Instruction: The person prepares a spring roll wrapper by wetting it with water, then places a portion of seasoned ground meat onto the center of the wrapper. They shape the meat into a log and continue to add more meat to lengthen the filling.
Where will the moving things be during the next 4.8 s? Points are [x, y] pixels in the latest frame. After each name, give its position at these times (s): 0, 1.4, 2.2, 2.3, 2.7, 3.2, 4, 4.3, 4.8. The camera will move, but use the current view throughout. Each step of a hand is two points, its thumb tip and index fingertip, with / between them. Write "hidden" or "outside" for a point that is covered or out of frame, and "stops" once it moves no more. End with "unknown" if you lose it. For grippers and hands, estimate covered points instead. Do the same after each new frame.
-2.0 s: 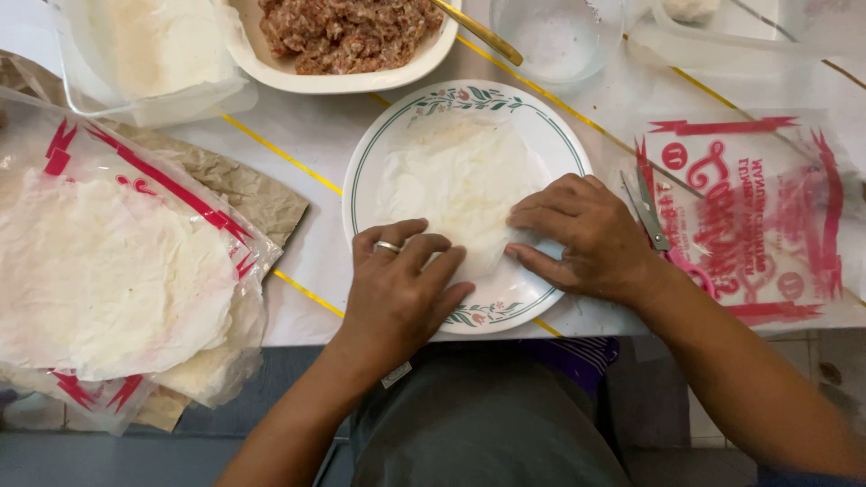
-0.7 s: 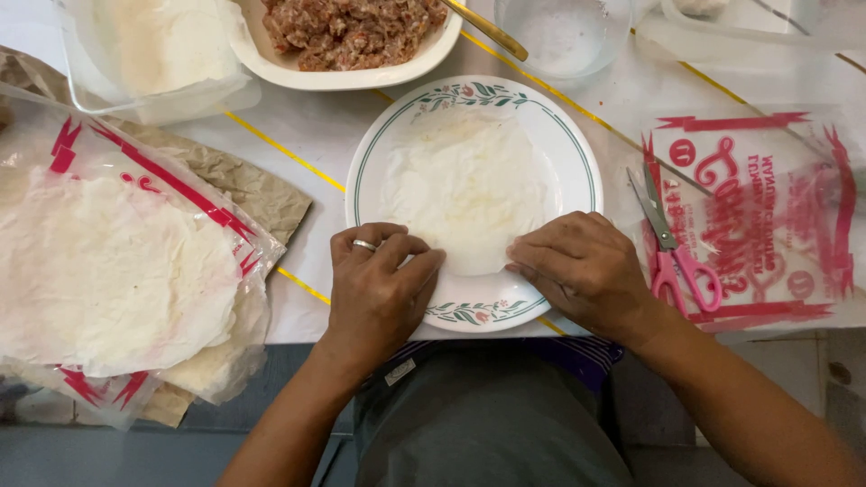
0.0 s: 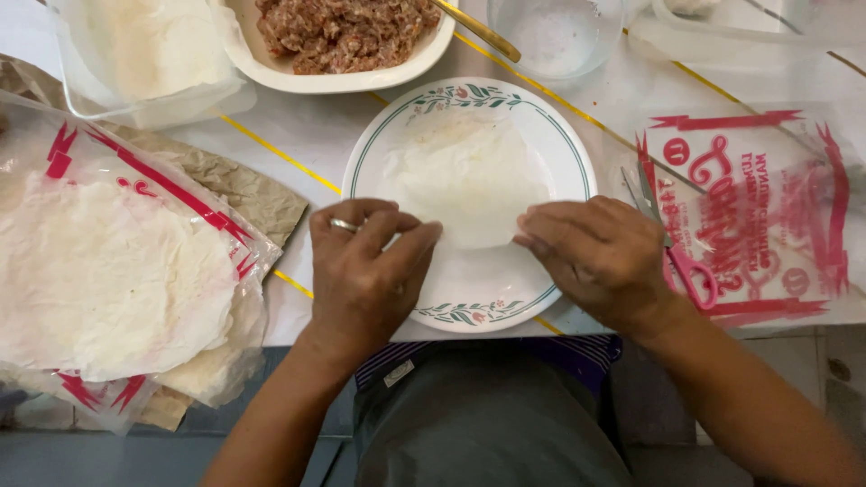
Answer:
thin round spring roll wrapper: [465, 185] [455, 208] [455, 209] [454, 209] [454, 209] [455, 209] [456, 208] [452, 214] [452, 214]
gold fork: [461, 18] [461, 18] [461, 18] [461, 18] [461, 18] [461, 18] [461, 18] [461, 18] outside
left hand: [429, 227]/[437, 235] [379, 238]/[384, 227] [399, 240]/[396, 226] [393, 239]/[394, 226] [408, 235]/[402, 217] [400, 238]/[398, 225] [399, 239]/[403, 227] [378, 244]/[378, 230] [354, 253]/[352, 237]
right hand: [524, 229]/[520, 226] [511, 229]/[502, 200] [519, 222]/[509, 196] [521, 211]/[512, 186] [498, 194]/[471, 172] [496, 202]/[468, 177] [524, 175]/[500, 159] [477, 158]/[468, 149] [471, 53]/[412, 3]

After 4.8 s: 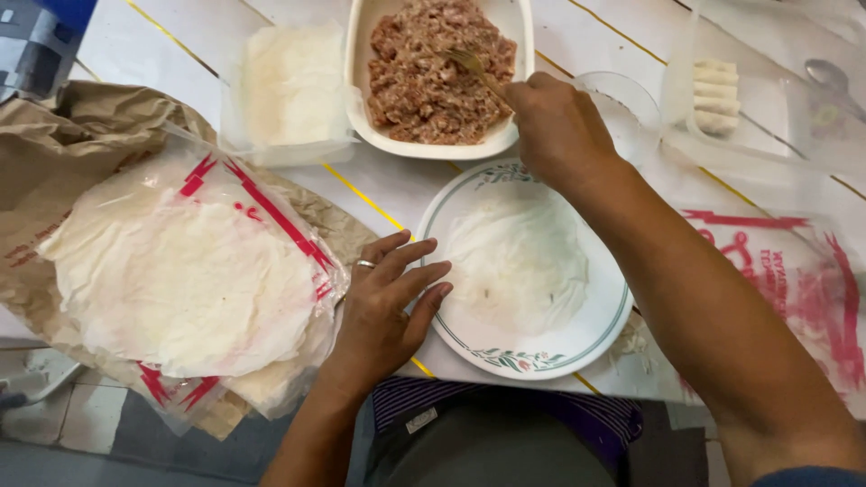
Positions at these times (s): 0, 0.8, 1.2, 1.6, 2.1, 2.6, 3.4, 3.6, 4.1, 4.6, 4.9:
gold fork: [498, 92] [502, 107] [481, 102] [458, 109] [454, 114] [467, 121] [562, 139] [620, 199] [596, 264] [602, 262] [605, 264]
small portion of ground meat: hidden hidden hidden hidden hidden [397, 108] [491, 127] [537, 201] [521, 288] [532, 287] [536, 287]
left hand: [444, 283]/[446, 269] [405, 276]/[404, 262] [399, 278]/[398, 260] [399, 278]/[396, 258] [400, 282]/[397, 263] [401, 287]/[399, 265] [404, 287]/[402, 264] [424, 276]/[426, 252] [486, 287]/[506, 265] [514, 300]/[511, 288] [530, 303]/[540, 273]
right hand: [547, 138]/[506, 98] [528, 117]/[504, 105] [500, 102]/[498, 119] [488, 104]/[482, 128] [466, 119]/[454, 112] [475, 126]/[463, 118] [581, 156]/[562, 137] [650, 215]/[621, 196] [618, 271]/[588, 265] [628, 270]/[610, 262] [624, 268]/[612, 264]

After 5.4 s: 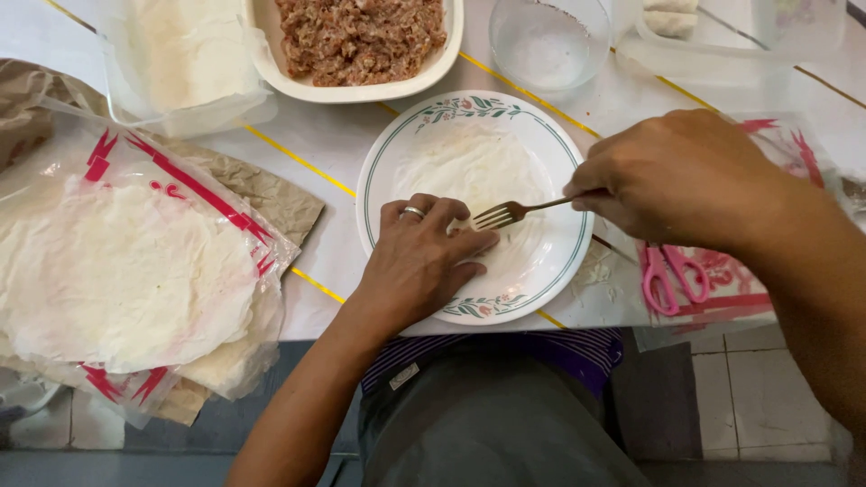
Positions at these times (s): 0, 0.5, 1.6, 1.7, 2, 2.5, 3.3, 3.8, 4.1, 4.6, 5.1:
gold fork: [558, 202] [596, 122] [436, 30] stops
small portion of ground meat: [474, 239] [471, 240] [458, 239] [457, 240] [454, 243] [452, 243] [459, 242] [460, 245] [464, 240] stops
left hand: [479, 268]/[489, 240] [459, 271]/[468, 231] [424, 264]/[416, 223] [426, 266]/[420, 223] [429, 264]/[424, 233] [430, 261]/[432, 245] [432, 266]/[433, 235] [444, 245]/[449, 240] [452, 258]/[454, 236] [454, 245]/[458, 236] [457, 245]/[458, 238]
right hand: [583, 201]/[574, 207] [604, 127]/[586, 113] [453, 260]/[446, 203] [449, 264]/[447, 220] [445, 244]/[446, 232] [446, 246]/[443, 229] [462, 255]/[460, 224] [467, 249]/[463, 234] [471, 256]/[465, 232] [482, 254]/[473, 217] [478, 248]/[475, 235]

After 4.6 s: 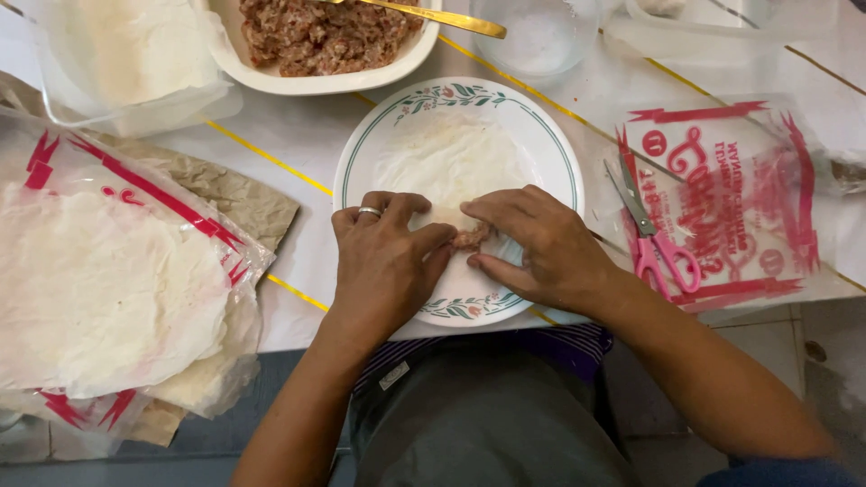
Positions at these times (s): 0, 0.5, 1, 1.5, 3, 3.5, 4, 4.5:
left hand: [445, 245]/[449, 236] [448, 245]/[449, 237] [447, 251]/[450, 238] [453, 245]/[455, 235] [464, 249]/[460, 236] [462, 243]/[460, 234] stops
right hand: [475, 254]/[465, 216] [471, 249]/[467, 235] [471, 248]/[467, 228] [477, 243]/[473, 230] [510, 250]/[500, 208] [504, 230]/[487, 204] [499, 229]/[477, 203] [512, 235]/[489, 199]

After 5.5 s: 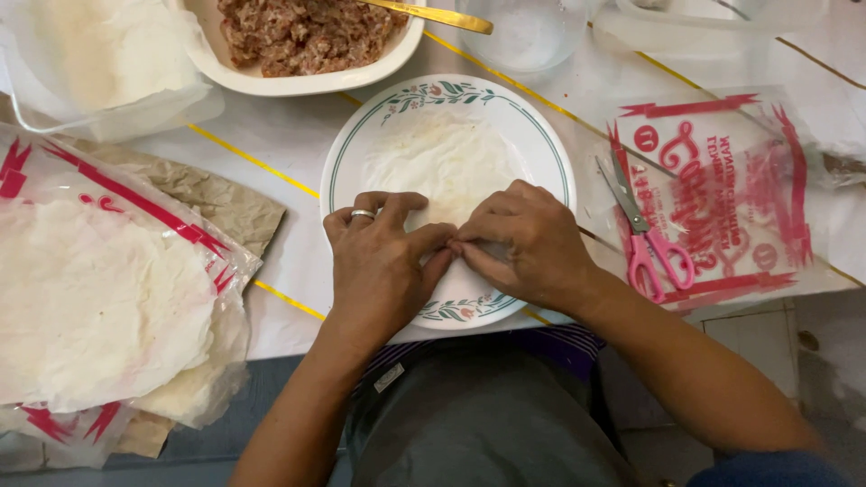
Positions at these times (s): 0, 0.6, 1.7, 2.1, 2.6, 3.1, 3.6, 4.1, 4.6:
small portion of ground meat: [453, 245] [452, 245] [461, 241] [462, 241] [448, 242] [442, 246] [440, 245] [425, 246] [422, 247]
left hand: [448, 247]/[449, 236] [446, 247]/[449, 234] [449, 245]/[451, 234] [450, 248]/[450, 233] [438, 255]/[440, 235] [433, 250]/[438, 237] [431, 251]/[435, 241] [419, 263]/[418, 231] [415, 248]/[415, 243]
right hand: [462, 242]/[457, 238] [459, 242]/[455, 235] [476, 247]/[468, 228] [489, 242]/[482, 218] [465, 250]/[454, 245] [456, 248]/[453, 240] [453, 247]/[446, 238] [439, 248]/[436, 240] [426, 247]/[425, 235]

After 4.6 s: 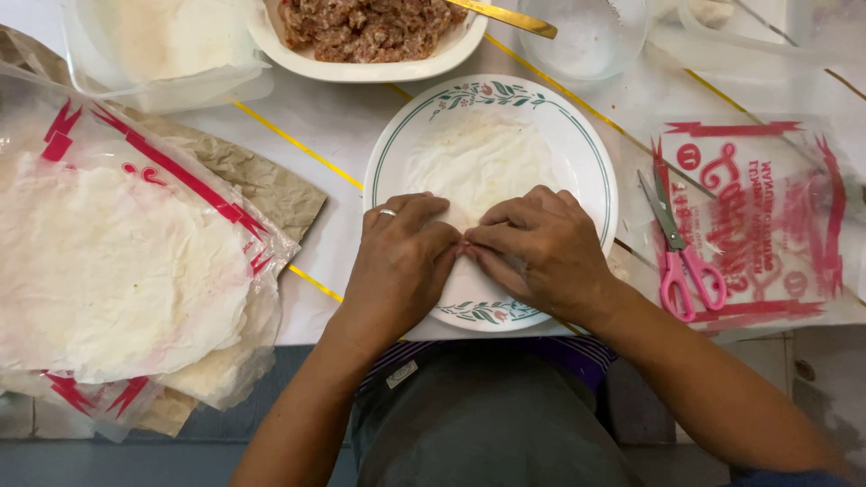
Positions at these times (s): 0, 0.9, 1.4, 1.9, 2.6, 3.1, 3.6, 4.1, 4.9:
small portion of ground meat: [465, 245] [479, 242] [468, 243] [466, 245] [492, 242] [498, 244] [500, 244] [516, 241] [518, 241]
left hand: [458, 245]/[457, 240] [447, 257]/[458, 241] [448, 257]/[461, 245] [446, 259]/[458, 244] [455, 263]/[464, 246] [483, 247]/[488, 243] [485, 247]/[488, 239] [502, 250]/[505, 239] [501, 249]/[504, 242]
right hand: [472, 245]/[471, 233] [473, 251]/[472, 228] [476, 240]/[472, 234] [473, 247]/[467, 232] [528, 255]/[517, 210] [507, 248]/[501, 233] [510, 251]/[504, 232] [533, 242]/[523, 229] [534, 230]/[527, 220]

